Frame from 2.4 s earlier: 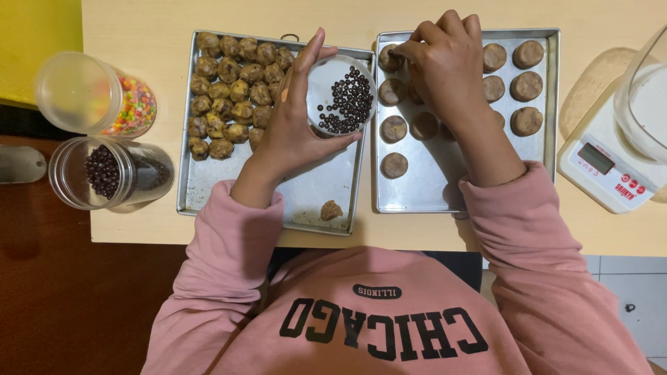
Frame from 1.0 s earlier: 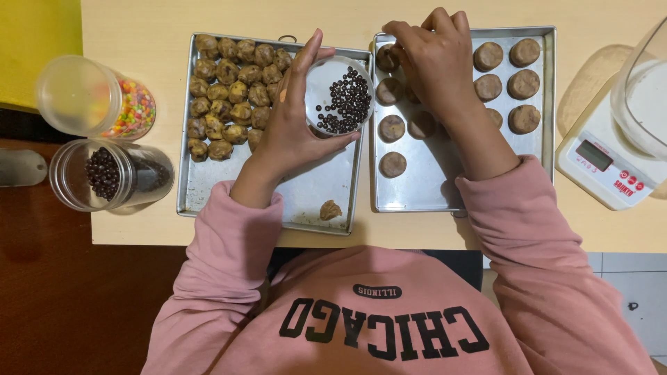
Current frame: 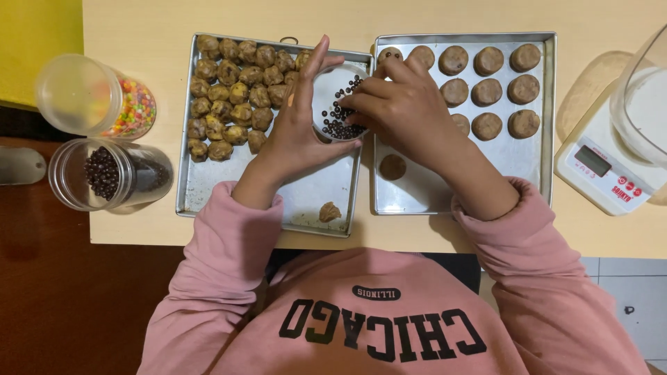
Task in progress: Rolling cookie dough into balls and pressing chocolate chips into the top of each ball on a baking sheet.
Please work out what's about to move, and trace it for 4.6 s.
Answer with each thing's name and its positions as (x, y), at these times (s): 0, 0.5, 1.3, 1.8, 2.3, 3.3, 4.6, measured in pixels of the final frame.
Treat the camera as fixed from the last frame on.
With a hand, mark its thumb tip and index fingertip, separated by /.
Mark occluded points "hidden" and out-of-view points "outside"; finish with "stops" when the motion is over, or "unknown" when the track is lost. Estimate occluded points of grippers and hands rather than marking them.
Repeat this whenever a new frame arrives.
right hand: (346, 111)/(347, 100) (354, 95)/(355, 97) (403, 62)/(394, 63) (404, 51)/(399, 53) (400, 66)/(407, 67) (405, 55)/(399, 58) (397, 46)/(400, 49)

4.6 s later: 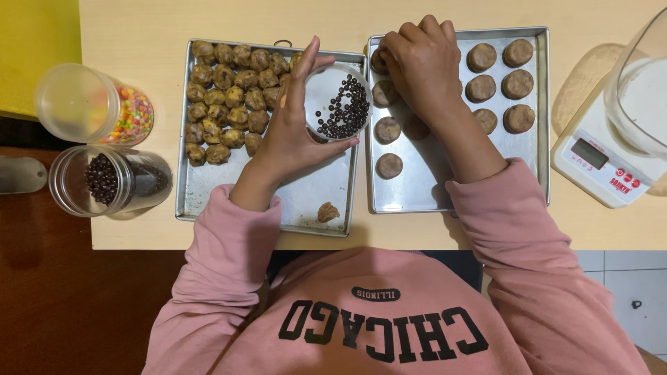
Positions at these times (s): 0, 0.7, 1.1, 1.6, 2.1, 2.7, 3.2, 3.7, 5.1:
right hand: (388, 45)/(390, 48) (392, 60)/(388, 61) (386, 58)/(382, 58) (383, 56)/(380, 59) (393, 64)/(378, 59) (397, 53)/(396, 49) (392, 50)/(396, 55) (407, 46)/(403, 45) (416, 60)/(412, 53)

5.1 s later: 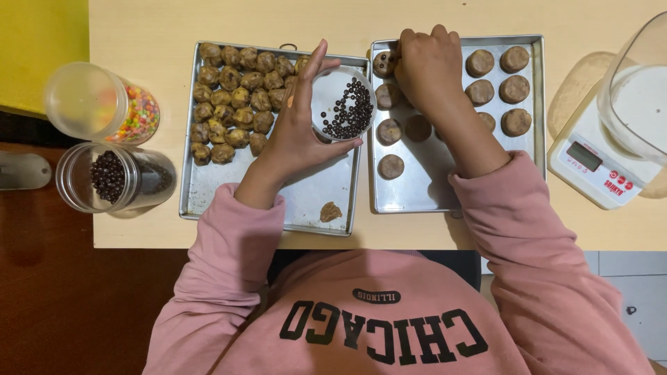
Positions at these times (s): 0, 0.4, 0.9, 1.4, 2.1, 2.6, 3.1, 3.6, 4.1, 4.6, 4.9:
round clear lid holding chocolate chips: (341, 104) (342, 104) (342, 103) (342, 103) (365, 98) (382, 95) (369, 87) (370, 90) (428, 179) (436, 192) (374, 172)
left hand: (364, 141)/(321, 46) (363, 140)/(320, 44) (364, 140)/(321, 44) (363, 140)/(320, 44) (389, 138)/(352, 35) (404, 135)/(374, 33) (394, 122)/(355, 28) (394, 127)/(359, 32) (424, 223)/(457, 142) (430, 229)/(458, 161) (382, 219)/(379, 136)
right hand: (417, 65)/(413, 58) (410, 59)/(408, 51) (399, 67)/(398, 61) (403, 69)/(392, 66) (379, 114)/(370, 95) (386, 91)/(382, 82) (421, 60)/(415, 38) (420, 54)/(417, 37) (423, 59)/(416, 57) stops

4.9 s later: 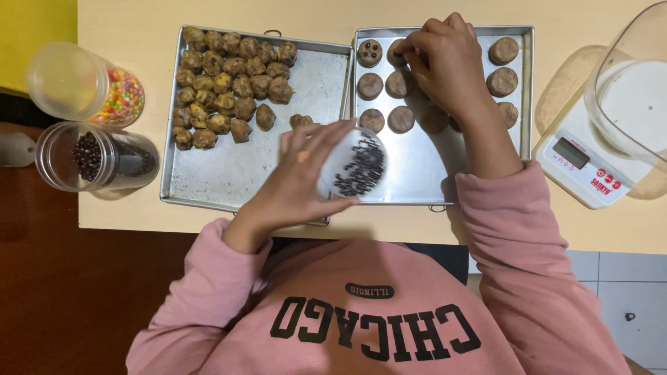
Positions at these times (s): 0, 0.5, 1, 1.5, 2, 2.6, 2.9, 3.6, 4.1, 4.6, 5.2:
round clear lid holding chocolate chips: (352, 164) (268, 170) stops
left hand: (358, 210)/(355, 126) (276, 204)/(259, 133) (266, 190)/(251, 133) (271, 176)/(267, 160) (263, 187)/(265, 175) (265, 183)/(263, 175) (267, 177)/(268, 175) (266, 171)/(272, 167) (266, 170)/(273, 167) (280, 167)/(286, 166) (331, 150)/(335, 152)
right hand: (409, 51)/(398, 52) (410, 53)/(399, 55) (415, 55)/(401, 51) (399, 64)/(388, 56) (287, 175)/(282, 176) (285, 177)/(276, 173) (313, 111)/(312, 106) (414, 42)/(403, 45) (429, 45)/(407, 44) (384, 66)/(374, 62) (345, 153)/(338, 149)

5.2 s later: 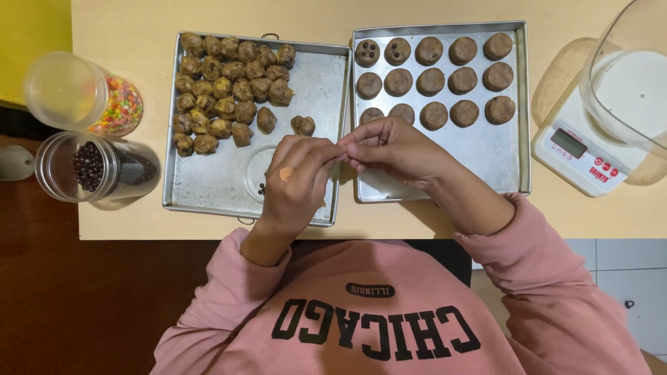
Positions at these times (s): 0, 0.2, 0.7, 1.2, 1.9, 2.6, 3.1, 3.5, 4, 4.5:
left hand: (336, 150)/(341, 152) (337, 151)/(341, 156) (286, 171)/(283, 161) (278, 180)/(278, 170) (273, 180)/(274, 173) (274, 178)/(273, 170) (250, 178)/(254, 171) (256, 179)/(258, 170) (261, 174)/(266, 167) (263, 173)/(267, 166)
right hand: (349, 152)/(341, 149) (350, 158)/(345, 156) (412, 39)/(409, 39) (410, 41)/(406, 41) (414, 45)/(400, 45) (311, 154)/(303, 151) (283, 171)/(279, 172) (292, 186)/(265, 168) (412, 45)/(405, 30) (411, 48)/(401, 38)

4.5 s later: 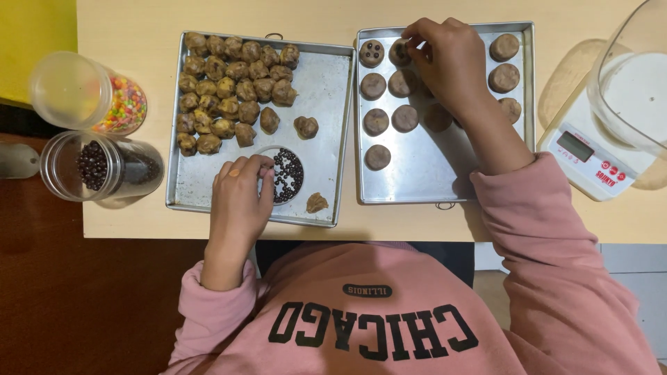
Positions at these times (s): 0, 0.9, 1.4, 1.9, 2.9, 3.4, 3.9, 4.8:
lumpy cookie dough ball: (305, 127) (305, 127) hidden hidden (344, 153) hidden hidden hidden
left hand: (266, 173)/(270, 166) (265, 174)/(270, 166) (272, 173)/(274, 167) (273, 175)/(275, 167) (320, 195)/(307, 125) (386, 230)/(390, 224) (396, 226)/(418, 155) (399, 213)/(409, 143)
right hand: (416, 49)/(406, 38) (435, 52)/(403, 50) (309, 144)/(293, 129) (375, 169)/(368, 159) (348, 162)/(339, 140) (378, 182)/(378, 114) (397, 160)/(405, 78) (381, 210)/(365, 128)

